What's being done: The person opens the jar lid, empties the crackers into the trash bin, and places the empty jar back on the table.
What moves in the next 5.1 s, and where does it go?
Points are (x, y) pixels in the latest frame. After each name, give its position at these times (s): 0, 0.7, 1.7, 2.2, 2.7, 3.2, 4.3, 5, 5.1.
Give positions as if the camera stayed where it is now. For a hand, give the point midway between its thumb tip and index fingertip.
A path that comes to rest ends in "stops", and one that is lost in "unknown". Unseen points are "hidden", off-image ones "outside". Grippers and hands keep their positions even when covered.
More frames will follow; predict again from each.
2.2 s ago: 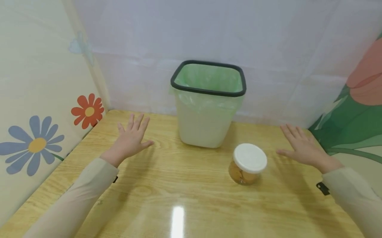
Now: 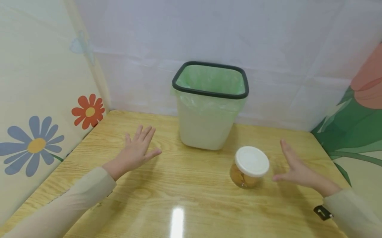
clear plastic cracker jar: (247, 173) (247, 173) (247, 173) (247, 173) (246, 173) (245, 173) (240, 173) (234, 172) (233, 172)
round white jar lid: (252, 161) (252, 161) (252, 161) (252, 161) (251, 161) (250, 162) (245, 161) (238, 160) (237, 160)
right hand: (271, 158) (264, 160) (257, 167) (254, 167) unknown

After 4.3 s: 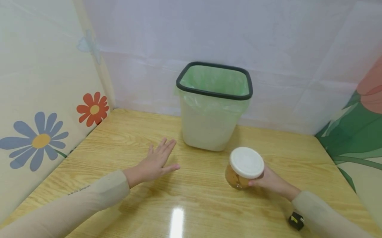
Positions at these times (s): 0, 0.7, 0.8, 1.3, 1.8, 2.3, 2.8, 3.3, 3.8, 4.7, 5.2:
clear plastic cracker jar: (242, 175) (236, 173) (235, 173) (233, 174) (233, 173) (231, 173) stops
round white jar lid: (247, 163) (240, 162) (239, 162) (237, 162) (237, 161) (234, 161) stops
right hand: (242, 169) (236, 169) (235, 169) (233, 169) (232, 168) (229, 168) stops

